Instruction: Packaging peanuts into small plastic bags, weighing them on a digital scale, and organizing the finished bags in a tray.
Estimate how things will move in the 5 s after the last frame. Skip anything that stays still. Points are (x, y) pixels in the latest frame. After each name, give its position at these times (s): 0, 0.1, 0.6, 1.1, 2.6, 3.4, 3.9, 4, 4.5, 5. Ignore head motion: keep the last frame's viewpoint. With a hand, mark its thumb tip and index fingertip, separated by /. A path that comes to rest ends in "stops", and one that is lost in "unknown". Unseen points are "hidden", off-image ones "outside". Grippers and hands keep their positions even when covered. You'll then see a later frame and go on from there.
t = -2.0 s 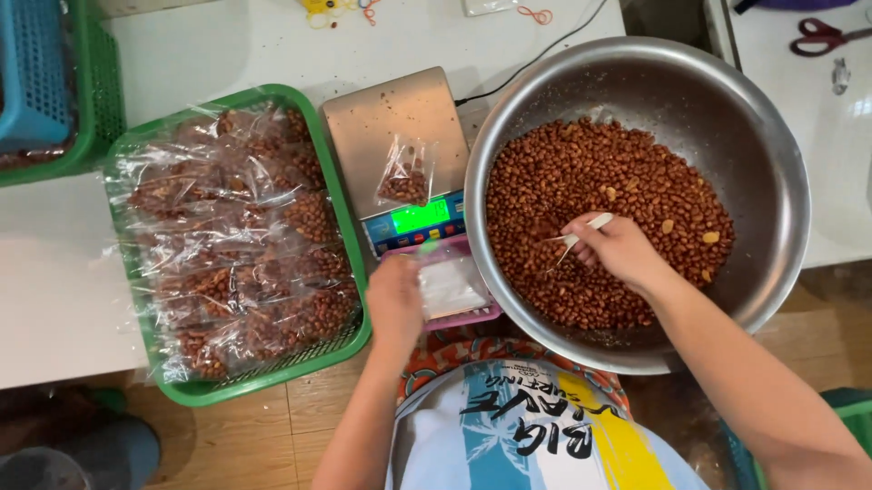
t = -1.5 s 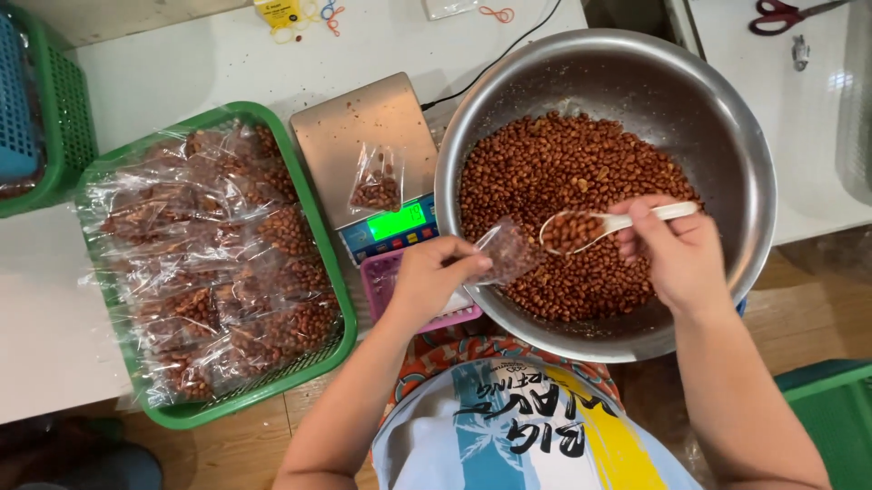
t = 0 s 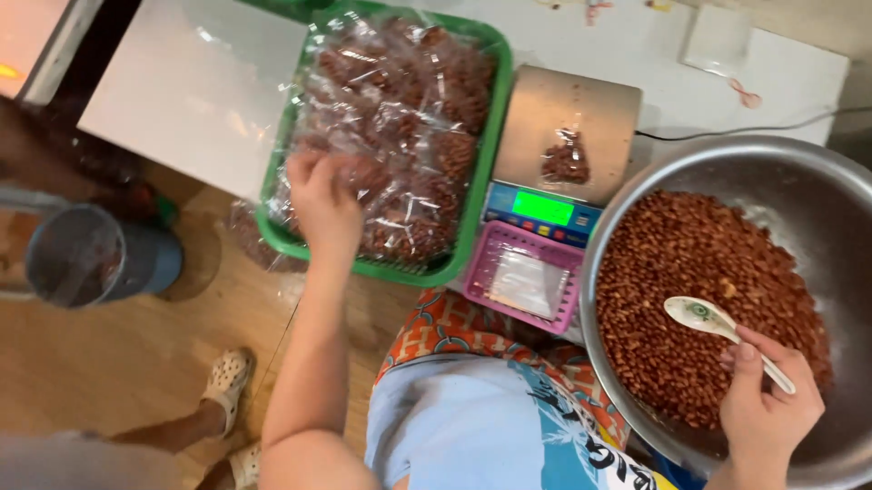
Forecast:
white plastic spoon: (725, 331) (715, 322) (718, 327) (669, 324) (674, 314) (782, 354) (749, 351) (743, 347) (709, 327) (701, 355)
small clear peanut bag: (349, 171) (317, 201) (311, 215) hidden hidden hidden hidden hidden hidden hidden
small clear peanut bag: (564, 159) (564, 159) (564, 159) (564, 159) (564, 159) (564, 159) (550, 123) (539, 106) (345, 173) hidden
small clear peanut bag: hidden hidden hidden hidden (568, 268) (684, 324) (552, 170) stops
left hand: (335, 178)/(354, 162) (328, 203)/(320, 191) (327, 225)/(305, 211) (530, 283)/(535, 263) (579, 276)/(573, 267) (701, 338)/(709, 325) (567, 129)/(563, 102) (529, 111)/(546, 108) (352, 182)/(334, 163) (532, 272)/(533, 265)
right hand: (748, 340)/(746, 330) (737, 330)/(735, 322) (738, 332)/(740, 323) (687, 327)/(675, 317) (710, 312)/(684, 308) (782, 395)/(781, 377) (775, 375)/(765, 361) (770, 371)/(765, 358) (731, 343)/(727, 330) (731, 346)/(711, 352)

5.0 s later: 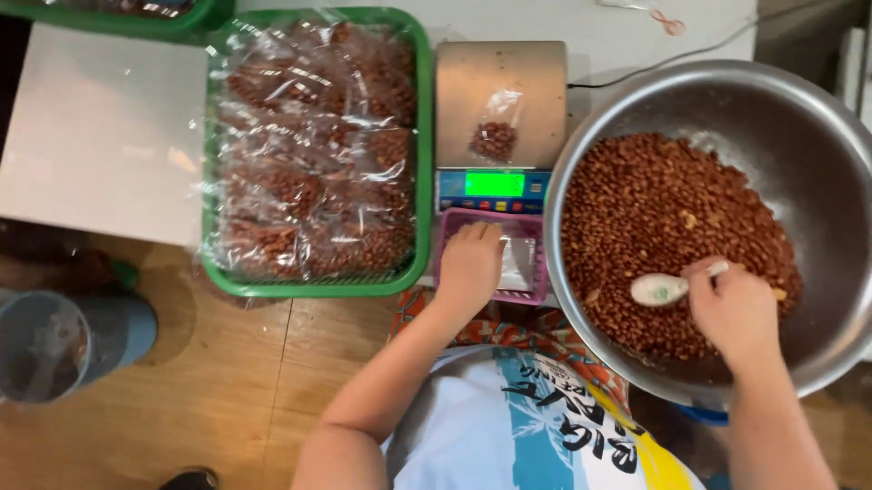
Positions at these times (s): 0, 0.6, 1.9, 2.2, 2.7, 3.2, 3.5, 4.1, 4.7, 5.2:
white plastic spoon: (677, 284) (637, 247) (816, 256) (665, 263) (616, 273) (677, 278) (763, 284) (692, 273) (619, 279) (649, 278)
small clear peanut bag: (495, 136) (495, 136) (495, 136) (495, 136) (558, 119) (585, 211) (648, 286) (481, 106) (498, 119) (518, 135)
small clear peanut bag: hidden (506, 231) (605, 183) (481, 103) (527, 140) (527, 140) (527, 140) (527, 140) (574, 151) (554, 202)
left hand: (498, 244)/(498, 237) (501, 234)/(494, 235) (620, 177)/(620, 189) (505, 108)/(480, 93) (530, 102)/(540, 105) (590, 262)/(578, 188) (639, 313)/(670, 247) (491, 101)/(485, 107) (576, 158)/(556, 119) (565, 226)/(554, 168)
right hand: (703, 269)/(686, 280) (664, 236)/(644, 236) (848, 293)/(828, 276) (675, 266)/(672, 256) (633, 269)/(623, 266) (712, 275)/(693, 272) (782, 312)/(773, 301) (705, 291)/(705, 274) (639, 278)/(628, 273) (680, 279)/(665, 273)

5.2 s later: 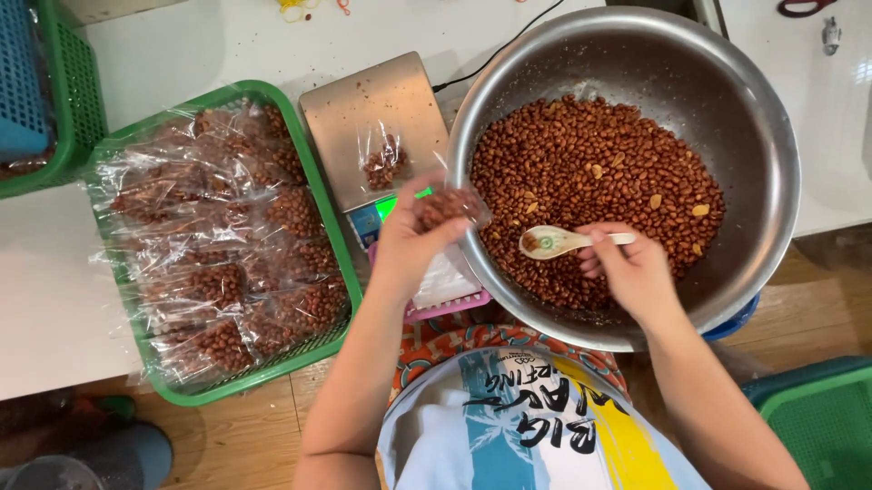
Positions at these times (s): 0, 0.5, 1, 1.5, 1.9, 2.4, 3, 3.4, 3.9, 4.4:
white plastic spoon: (572, 241) (653, 229) (599, 235) (544, 254) (561, 253) (645, 232) (615, 244) (591, 256) (600, 282) (601, 284)
small clear peanut bag: (384, 161) (384, 161) (384, 161) (399, 139) (472, 201) (565, 256) (371, 133) (387, 148) stops
small clear peanut bag: (448, 208) (571, 248) (359, 128) (372, 143) (387, 159) (387, 159) (387, 159) (363, 75) (555, 225) (560, 255)
left hand: (462, 229)/(433, 178) (582, 285)/(581, 226) (380, 120)/(359, 120) (352, 130)/(366, 129) (474, 213)/(428, 152) (559, 290)/(553, 194) (380, 127)/(373, 137) (360, 86)/(328, 55) (558, 243)/(543, 192) (579, 252)/(590, 228)
right hand: (599, 233)/(585, 231) (670, 262)/(662, 247) (618, 252)/(609, 243) (562, 248)/(551, 243) (581, 244)/(570, 241) (666, 256)/(660, 245) (633, 263)/(628, 251) (603, 271)/(598, 259) (599, 260)/(592, 245) (598, 265)/(583, 253)

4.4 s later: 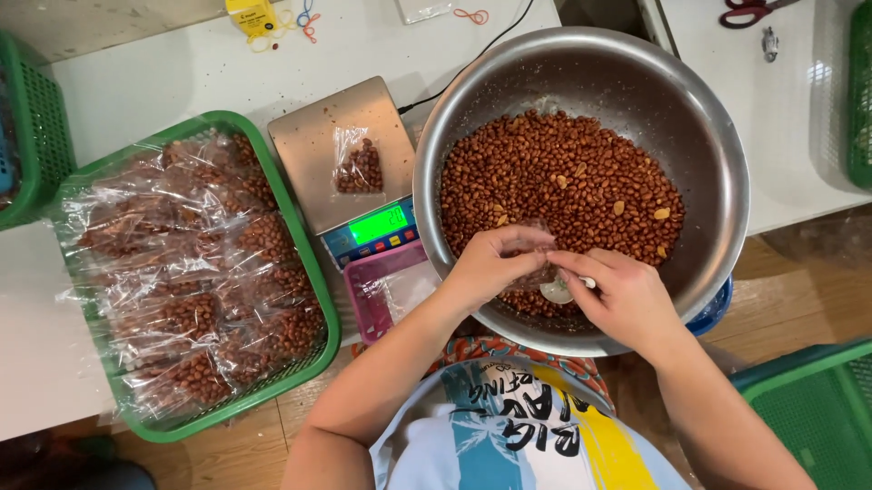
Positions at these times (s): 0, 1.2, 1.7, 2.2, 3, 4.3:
white plastic spoon: (567, 287) (571, 274) (552, 288) (549, 282) (569, 277) (568, 261)
small clear peanut bag: (357, 166) (357, 166) (322, 126) (452, 195) (527, 265) (364, 185)
small clear peanut bag: (529, 261) (512, 251) (360, 186) (360, 186) (360, 186) (199, 187)
left hand: (544, 257)/(553, 233) (522, 229)/(527, 231) (335, 124)/(321, 111) (422, 165)/(426, 167) (542, 260)/(550, 242) (191, 189)/(195, 178)
right hand: (563, 269)/(547, 258) (573, 258)/(561, 231) (549, 278)/(543, 250) (551, 275)/(545, 249) (572, 266)/(551, 250) (568, 251)/(569, 225)

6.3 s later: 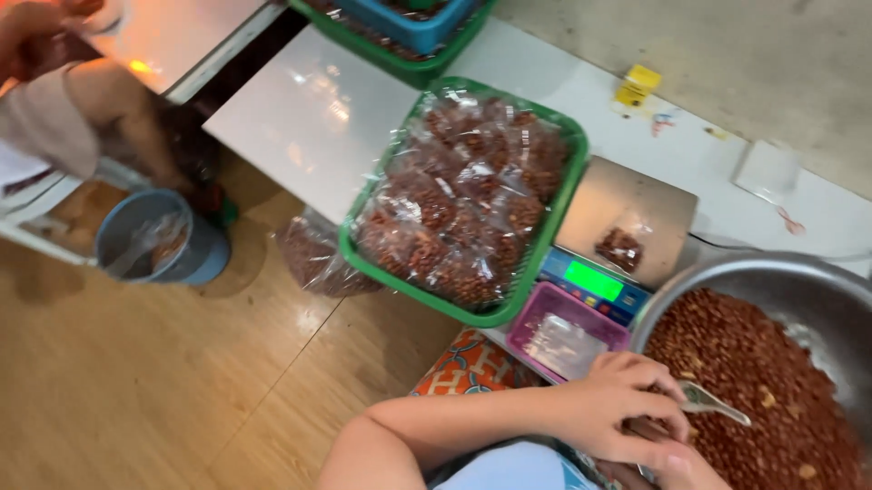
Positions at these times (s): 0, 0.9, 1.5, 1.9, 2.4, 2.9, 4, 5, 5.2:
white plastic spoon: (708, 402) (708, 402) (708, 402) (708, 402) (708, 402) (708, 402) (770, 432) (709, 395) (730, 415)
small clear peanut bag: hidden hidden hidden hidden hidden hidden hidden (583, 334) (611, 315)
left hand: (667, 455)/(677, 443) (695, 448)/(709, 413) (698, 458)/(701, 415) (697, 462)/(701, 419) (700, 460)/(703, 410) (698, 459)/(701, 413) (559, 365)/(571, 333) (579, 328)/(580, 329) (599, 310)/(603, 308)
right hand: (600, 469)/(596, 395) (646, 395)/(653, 341) (636, 406)/(637, 352) (634, 404)/(638, 355) (640, 405)/(644, 362) (627, 413)/(626, 362) (772, 428)/(778, 445) (732, 392)/(721, 387) (755, 412)/(746, 406)

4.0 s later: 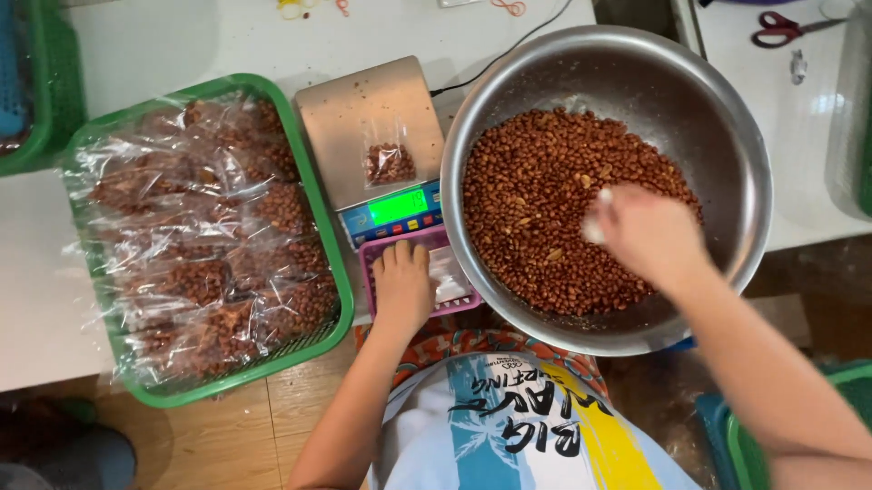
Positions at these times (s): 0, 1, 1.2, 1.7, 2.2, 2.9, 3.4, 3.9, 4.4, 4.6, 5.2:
white plastic spoon: (598, 218) (545, 224) (566, 230) (602, 214) (659, 193) (604, 225) (605, 231) (555, 234) (563, 235) (587, 228) (591, 242)
small clear peanut bag: (388, 161) (388, 161) (388, 161) (388, 161) (388, 161) (206, 256) (194, 293) hidden hidden hidden hidden
small clear peanut bag: hidden (423, 263) (416, 243) (514, 249) (483, 188) (385, 157) stops
small clear peanut bag: hidden hidden hidden hidden hidden hidden hidden hidden (414, 258) (470, 262) (538, 256)
left hand: (436, 293)/(422, 262) (415, 262)/(416, 263) (402, 249)/(402, 245) (514, 251)/(517, 228) (479, 180)/(491, 191) (203, 272)/(194, 249) (230, 272)/(208, 276) (439, 266)/(432, 256) (401, 237)/(404, 237) (468, 250)/(464, 244) (554, 251)/(548, 227)
right hand: (593, 218)/(607, 224) (553, 213)/(546, 212) (575, 218)/(568, 216) (611, 209)/(597, 207) (674, 211)/(664, 206) (612, 226)/(614, 217) (609, 228)/(607, 224) (560, 230)/(552, 225) (578, 223)/(566, 224) (608, 215)/(594, 214) (600, 264)/(585, 249)

